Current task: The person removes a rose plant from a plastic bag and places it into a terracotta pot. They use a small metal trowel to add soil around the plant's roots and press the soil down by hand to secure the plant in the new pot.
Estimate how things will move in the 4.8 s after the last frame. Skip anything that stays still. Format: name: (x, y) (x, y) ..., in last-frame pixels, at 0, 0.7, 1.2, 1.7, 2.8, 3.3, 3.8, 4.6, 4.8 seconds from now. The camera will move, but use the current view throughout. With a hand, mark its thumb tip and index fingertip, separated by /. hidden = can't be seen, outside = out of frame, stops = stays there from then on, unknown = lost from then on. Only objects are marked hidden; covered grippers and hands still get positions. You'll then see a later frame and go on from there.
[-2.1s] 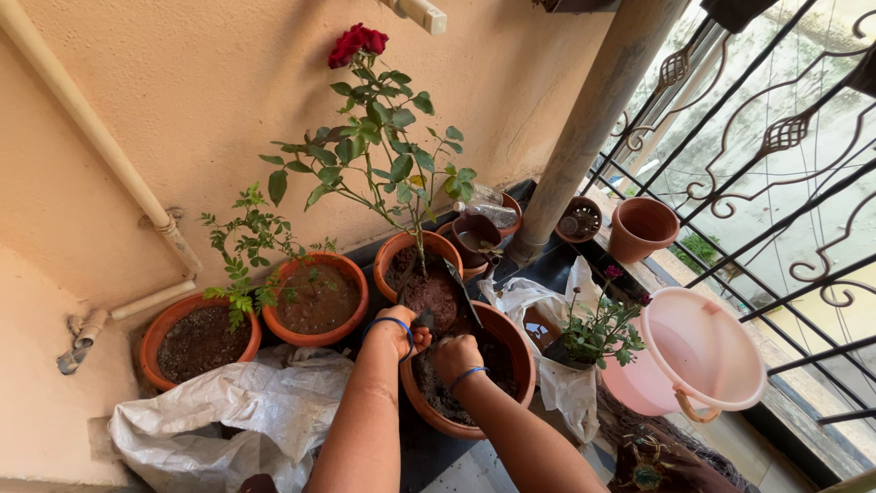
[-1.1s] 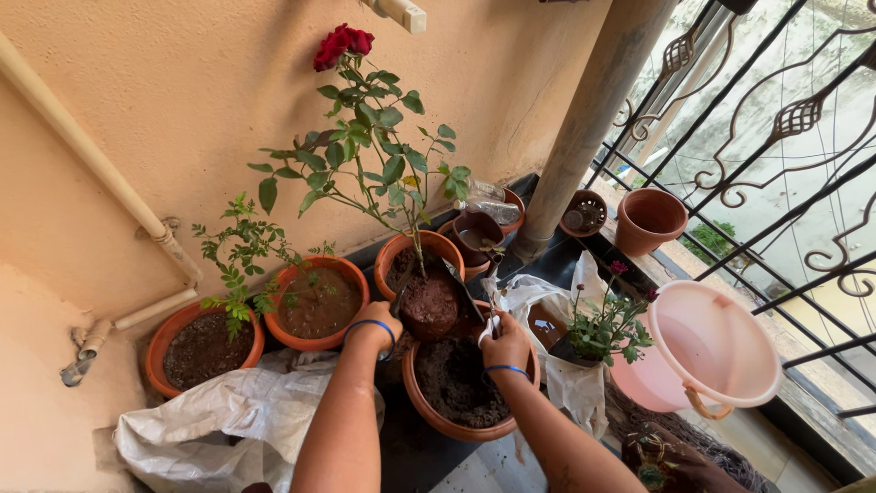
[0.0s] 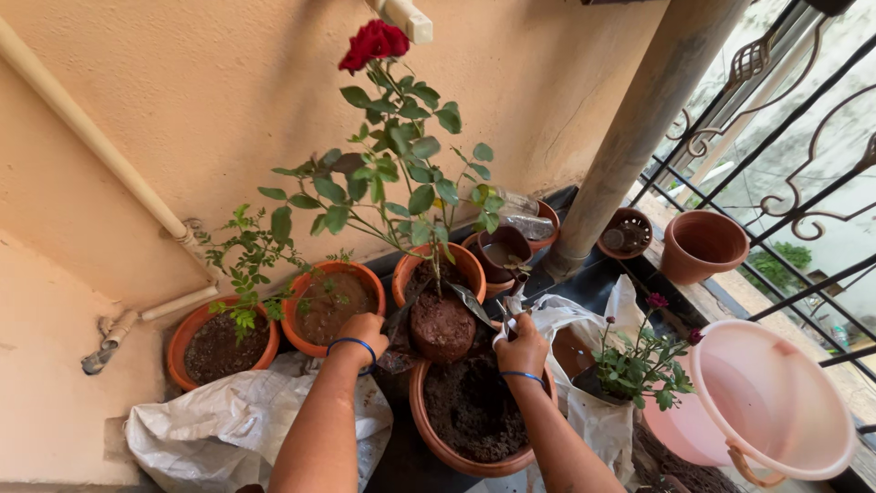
red rose plant with root ball: (411, 208) (390, 197) (392, 203) (394, 198) (383, 204) (382, 204) (391, 201) (400, 196) (400, 196)
black plastic nursery bag: (468, 315) (461, 307) (460, 300) (455, 299) (461, 335) stops
small white-handled scissors: (504, 322) (496, 317) (485, 301) (484, 292) (480, 288) (478, 293) (485, 292) (484, 299) (465, 299)
left hand: (380, 337)/(382, 325) (414, 300)/(406, 281) (414, 286)/(406, 284) (414, 286)/(406, 285) (406, 292)/(408, 296) (404, 307)/(407, 309) (422, 284)/(424, 272) (452, 293)/(437, 299) (462, 288)/(458, 287)
right hand: (504, 332)/(511, 322) (494, 325)/(494, 310) (473, 305)/(483, 292) (474, 291)/(479, 287) (470, 297)/(474, 294) (478, 305)/(479, 299) (486, 306)/(492, 298) (490, 317)/(501, 320) (473, 315)/(482, 312)

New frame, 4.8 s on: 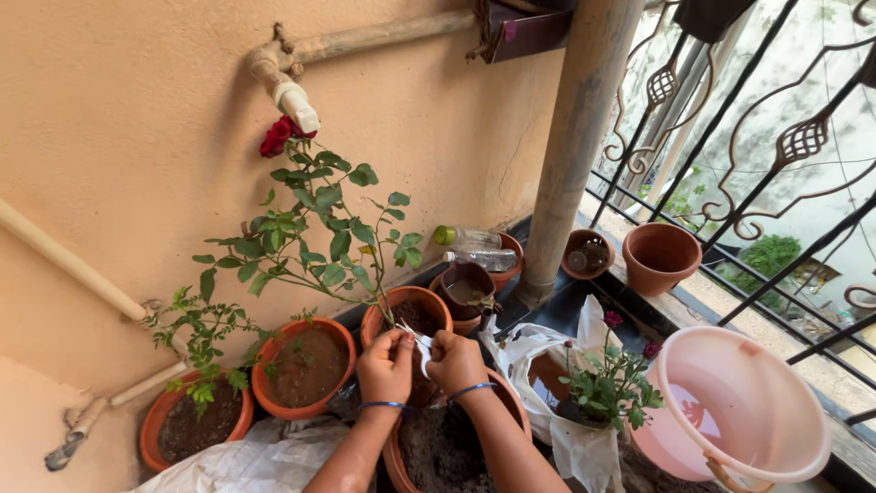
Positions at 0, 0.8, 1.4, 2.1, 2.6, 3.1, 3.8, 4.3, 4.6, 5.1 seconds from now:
red rose plant with root ball: (345, 256) (345, 256) (344, 266) (292, 415) (298, 427) (328, 302) (368, 258) (458, 264) (294, 325) (263, 400)
black plastic nursery bag: (437, 381) (437, 381) (441, 366) (423, 357) (424, 358) (465, 365) (483, 353) (489, 324) (494, 305) (491, 314)
small white-handled scissors: (419, 345) (443, 313) (432, 336) (432, 334) (432, 334) hidden hidden hidden hidden hidden
left hand: (413, 334)/(411, 334) (367, 316)/(361, 319) (416, 328)/(396, 345) (397, 355)/(391, 352) (404, 362)/(396, 356) (427, 335)/(427, 337) (454, 320)/(448, 311) (514, 366)/(437, 313) (503, 358)/(404, 319) (497, 377)/(406, 310)
right hand: (432, 359)/(440, 355) (446, 323)/(452, 313) (441, 333)/(439, 336) (433, 348)/(442, 354) (439, 346)/(436, 351) (472, 339)/(466, 345) (489, 328)/(455, 321) (522, 327)/(485, 306) (520, 325)/(485, 312) (510, 294)/(516, 298)

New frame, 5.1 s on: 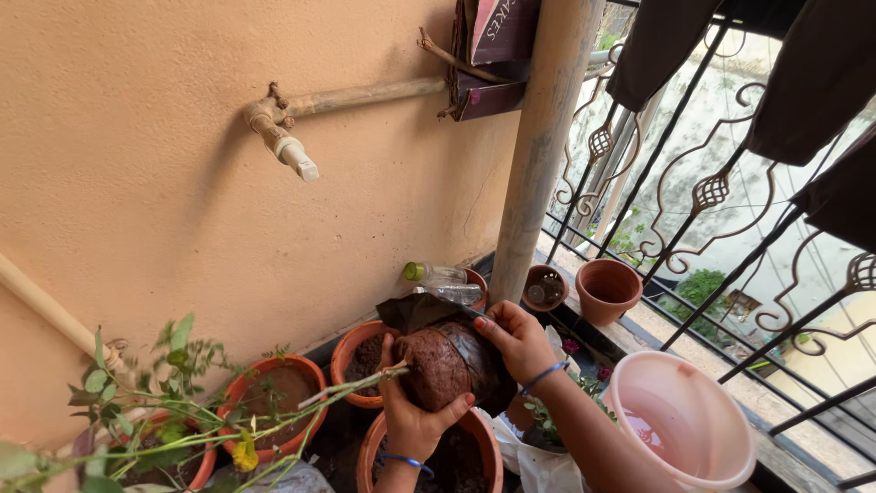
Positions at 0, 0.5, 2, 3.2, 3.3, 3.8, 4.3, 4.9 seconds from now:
red rose plant with root ball: (253, 425) (251, 410) (245, 388) (236, 378) (234, 378) (237, 369) (222, 377) (240, 380)
black plastic nursery bag: (463, 340) (469, 346) (461, 343) (473, 378) (475, 378) (490, 378) (536, 391) (475, 408)
left hand: (470, 397)/(386, 338) (446, 395)/(386, 330) (419, 402)/(371, 334) (383, 412)/(373, 357) (383, 412)/(372, 354) (390, 412)/(359, 334) (391, 416)/(353, 337) (405, 433)/(369, 351)
right hand: (480, 321)/(485, 325) (505, 312)/(490, 312) (490, 310)/(476, 306) (502, 322)/(488, 327) (504, 323)/(491, 328) (524, 328)/(515, 333) (544, 335)/(530, 339) (469, 375)/(462, 369)

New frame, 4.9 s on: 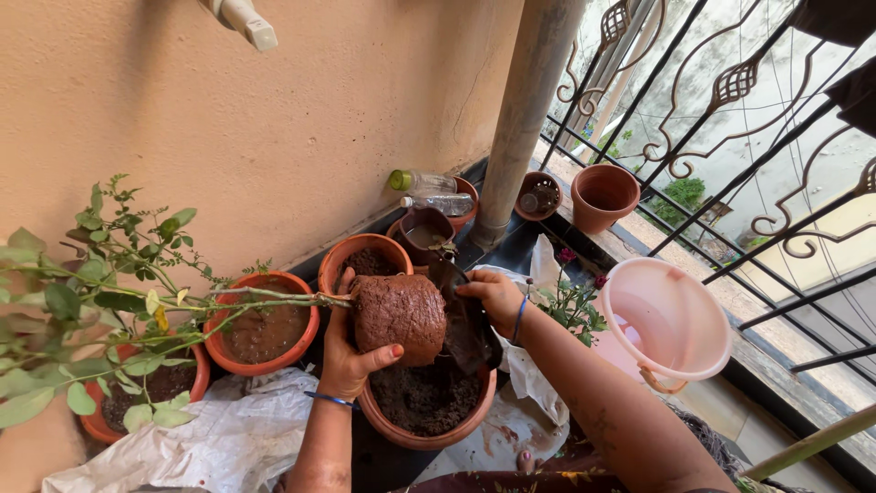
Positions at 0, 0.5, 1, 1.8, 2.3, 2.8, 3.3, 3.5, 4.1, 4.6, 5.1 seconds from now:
red rose plant with root ball: (205, 304) (221, 299) (254, 278) (288, 303) (430, 262) (414, 311) (466, 284) (481, 307) (469, 296) (495, 318) (496, 328)
black plastic nursery bag: (467, 322) (473, 313) (512, 260) (471, 252) (471, 252) (471, 252) hidden hidden hidden hidden hidden
left hand: (398, 352)/(353, 268) (407, 344)/(361, 269) (413, 335)/(377, 272) (467, 358)/(428, 288) (467, 370)/(432, 317) (459, 363)/(424, 333) (443, 380)/(428, 313) (434, 375)/(432, 322) (425, 373)/(434, 327) (430, 397)/(433, 335) (439, 395)/(439, 336)
right hand: (460, 289)/(452, 284) (490, 302)/(483, 293) (542, 241)/(539, 230) (451, 287)/(456, 304) (432, 310)/(417, 303) (434, 316)/(423, 302) (443, 320)/(432, 302) (445, 322)/(433, 303) (448, 319)/(434, 301) (455, 329)/(445, 313) (452, 334)/(443, 321)

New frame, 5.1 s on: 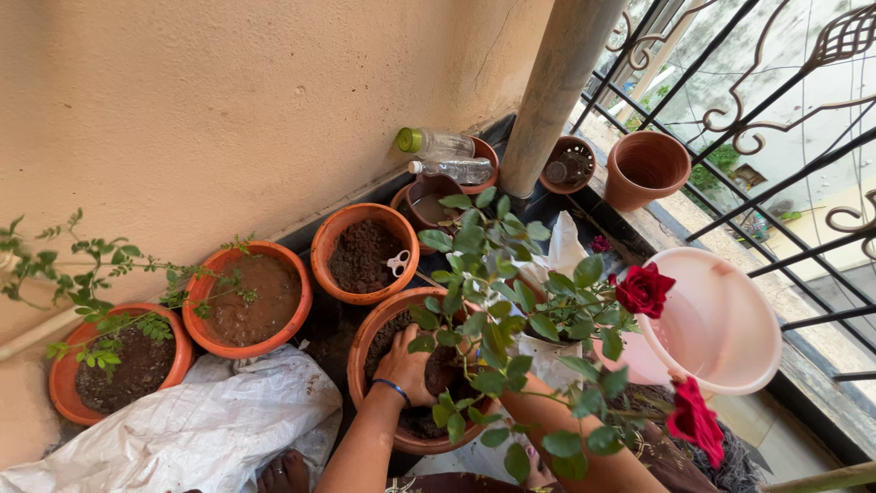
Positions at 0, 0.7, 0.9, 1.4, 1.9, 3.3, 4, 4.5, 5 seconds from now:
red rose plant with root ball: (509, 329) (506, 319) (504, 305) (489, 305) (483, 294) (432, 300) (398, 303) (447, 285) (472, 287)
left hand: (439, 404)/(443, 335) (439, 398)/(434, 328) (437, 400)/(436, 325) (418, 365)/(421, 333) (405, 362)/(422, 333) (410, 373)/(419, 353) (417, 373)/(414, 377) (411, 405)/(412, 396) (414, 404)/(415, 365)
right hand: (458, 330)/(448, 313) (454, 353)/(451, 339) (451, 358)/(455, 344) (453, 358)/(459, 353) (460, 359)/(462, 354) (436, 357)/(439, 349) (435, 363)/(434, 349) (453, 369)/(453, 345) (463, 413)/(457, 394)

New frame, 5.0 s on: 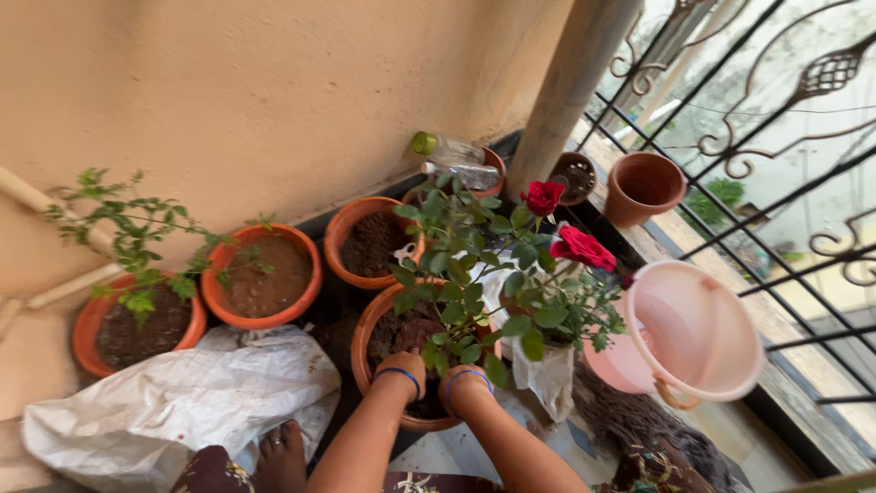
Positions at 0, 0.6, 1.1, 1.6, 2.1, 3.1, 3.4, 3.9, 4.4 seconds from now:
red rose plant with root ball: (472, 281) (470, 274) (474, 270) (475, 270) (475, 271) (488, 270) (486, 268) (486, 270) (475, 294)
left hand: (411, 384)/(414, 350) (414, 369)/(423, 361) (439, 345)/(440, 343) (440, 339)/(441, 333) (415, 382)/(434, 353) (421, 366)/(433, 344) (420, 384)/(427, 345) (421, 372)/(430, 339) (407, 390)/(429, 368)
right hand: (456, 399)/(452, 381) (448, 386)/(448, 376) (449, 391)/(450, 373) (447, 381)/(447, 363) (452, 384)/(457, 374) (451, 362)/(454, 357) (453, 358)/(453, 353) (449, 355)/(449, 338) (442, 372)/(441, 350)

